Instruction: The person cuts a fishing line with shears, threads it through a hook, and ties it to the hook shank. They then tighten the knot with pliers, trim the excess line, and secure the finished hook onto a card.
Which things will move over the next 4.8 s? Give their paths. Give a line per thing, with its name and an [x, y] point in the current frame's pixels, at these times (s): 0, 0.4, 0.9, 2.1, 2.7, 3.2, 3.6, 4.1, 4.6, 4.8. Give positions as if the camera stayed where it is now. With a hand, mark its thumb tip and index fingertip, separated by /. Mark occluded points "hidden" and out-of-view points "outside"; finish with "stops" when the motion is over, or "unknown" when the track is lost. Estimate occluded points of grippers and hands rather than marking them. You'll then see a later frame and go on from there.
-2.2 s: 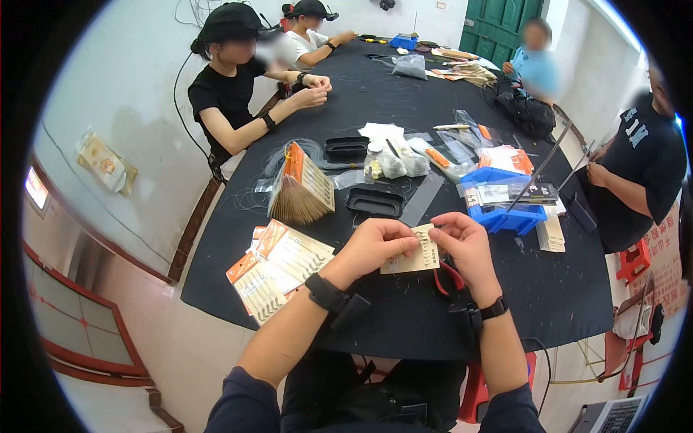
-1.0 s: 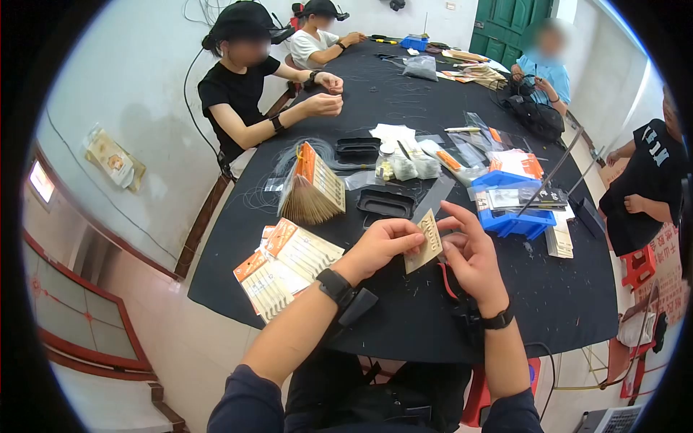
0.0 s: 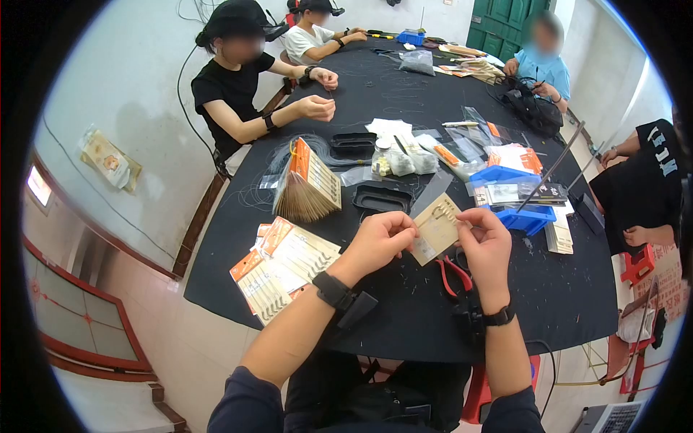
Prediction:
beige fishing hook card: [435, 228] [445, 216] [447, 215] [452, 229] [431, 223] [429, 205] [426, 212] stops
left hand: [413, 233]/[414, 236] [416, 227]/[417, 229] [414, 226]/[413, 222] [418, 227]/[420, 233] [403, 206]/[411, 208] [410, 220]/[422, 211] [430, 238]/[426, 211] [434, 245]/[426, 212] [433, 242]/[426, 214] [426, 232]/[426, 214]
right hand: [462, 223]/[459, 216] [477, 217]/[477, 211] [479, 216]/[480, 211] [483, 210]/[468, 212] [463, 219]/[447, 219] [435, 236]/[437, 223] [426, 242]/[429, 229] stops

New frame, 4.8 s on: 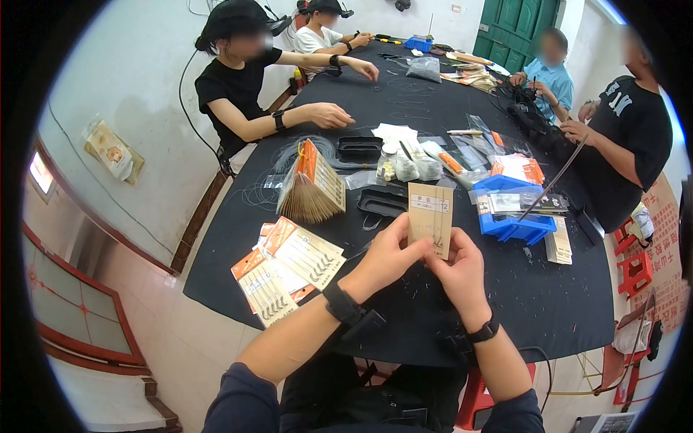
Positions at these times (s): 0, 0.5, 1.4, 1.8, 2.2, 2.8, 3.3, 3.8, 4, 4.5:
beige fishing hook card: [430, 220] [429, 231] [402, 237] [392, 223] stops
left hand: [429, 238]/[429, 220] [413, 223]/[422, 230] [384, 208]/[390, 200] [412, 251]/[421, 256] [425, 270]/[429, 276] stops
right hand: [427, 251]/[430, 236] [466, 224]/[455, 217] [422, 218]/[420, 220] [432, 164]/[437, 169] [438, 125]/[441, 124] [428, 121]/[436, 120] stops

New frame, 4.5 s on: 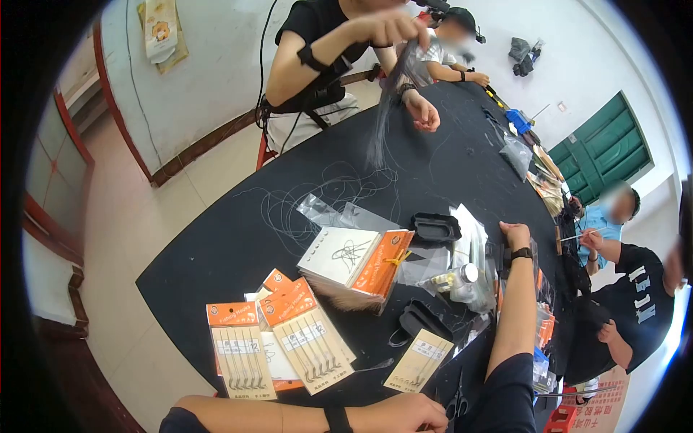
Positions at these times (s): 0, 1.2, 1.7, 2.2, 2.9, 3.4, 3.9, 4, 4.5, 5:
strand of clear fishing line: hidden [462, 409] [453, 416] [455, 412] [456, 417] [454, 422] [455, 417] [456, 415] [456, 417] [453, 421]
left hand: outside [457, 414]/[463, 409] [448, 418]/[443, 411] [451, 414]/[446, 411] [453, 417]/[448, 416] [448, 422]/[445, 421] [448, 419]/[447, 418] [448, 416]/[450, 414] [447, 424]/[465, 406] [446, 426]/[461, 411]
right hand: [499, 223]/[503, 228] [464, 417]/[473, 414] [455, 419]/[463, 417] [456, 414]/[462, 409] [463, 416]/[463, 412] [460, 424]/[459, 420] [455, 421]/[457, 416] [459, 420]/[459, 416] [456, 419]/[459, 417] [453, 422]/[455, 419]

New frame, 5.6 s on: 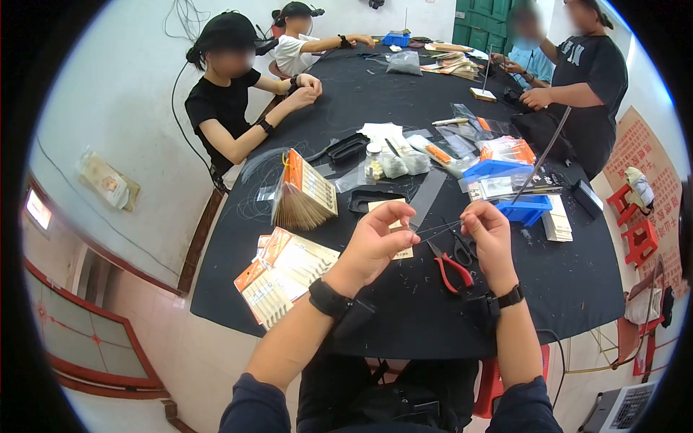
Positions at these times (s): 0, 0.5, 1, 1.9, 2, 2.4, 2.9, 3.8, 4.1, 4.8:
strand of clear fishing line: [440, 228] [442, 228] [445, 235] [431, 255] [431, 253] [435, 245] [431, 252] [434, 251] stops
small metal fishing hook: [417, 235] hidden hidden hidden hidden [432, 249] [429, 254] stops
left hand: [411, 240]/[411, 215] [415, 261]/[409, 269] [428, 242]/[434, 213] [425, 263]/[422, 262] [425, 260]/[423, 260] [426, 249]/[429, 251] [427, 251]/[430, 254] [428, 256]/[429, 258] stops
right hand: [466, 214]/[464, 218] [472, 208]/[471, 214] [452, 224]/[454, 236] [435, 247]/[439, 259] [437, 245]/[438, 256] [441, 243]/[442, 239] [438, 252]/[439, 245] [439, 245]/[439, 248] stops

